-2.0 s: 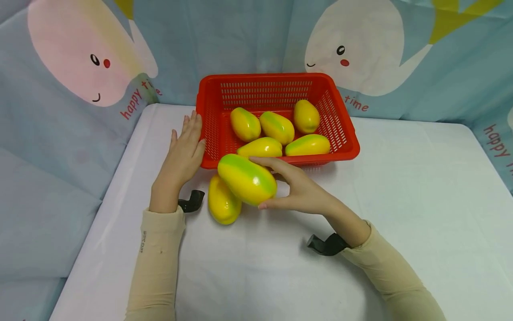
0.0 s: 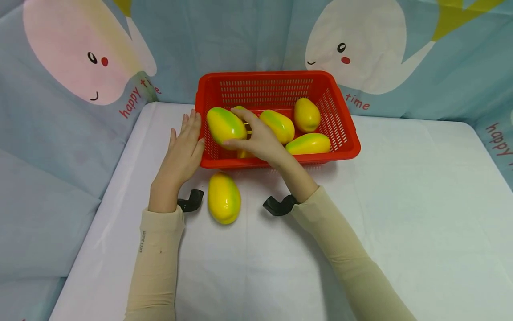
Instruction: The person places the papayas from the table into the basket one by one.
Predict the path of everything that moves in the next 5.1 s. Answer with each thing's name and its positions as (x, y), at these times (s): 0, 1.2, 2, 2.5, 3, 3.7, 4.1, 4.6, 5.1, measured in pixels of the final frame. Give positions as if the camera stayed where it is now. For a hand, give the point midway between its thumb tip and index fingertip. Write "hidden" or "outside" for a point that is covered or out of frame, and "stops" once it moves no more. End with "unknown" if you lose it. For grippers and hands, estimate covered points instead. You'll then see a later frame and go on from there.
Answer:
yellow-green papaya: (227, 128) (226, 141) stops
right hand: (220, 124) (219, 133) (221, 130) (222, 133) (222, 134) (225, 171) (224, 186) (222, 195) (219, 200)

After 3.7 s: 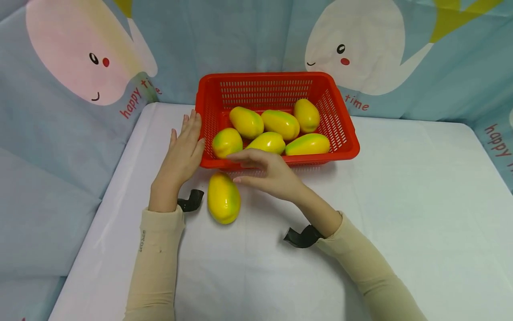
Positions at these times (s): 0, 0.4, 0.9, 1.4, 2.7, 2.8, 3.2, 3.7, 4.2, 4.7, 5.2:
right hand: (225, 171) (224, 186) (222, 194) (219, 200) (223, 193) stops

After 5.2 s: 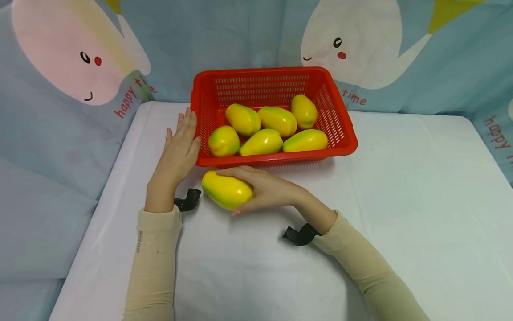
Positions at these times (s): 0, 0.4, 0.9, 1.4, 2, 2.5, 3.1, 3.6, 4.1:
yellow-green papaya: (228, 191) (231, 189) (247, 164) (273, 126) (292, 103) (298, 101) (300, 105) (298, 102) (297, 101)
right hand: (219, 195) (224, 193) (242, 168) (268, 125) (286, 99) (294, 94) (297, 96) (300, 95) (305, 90)

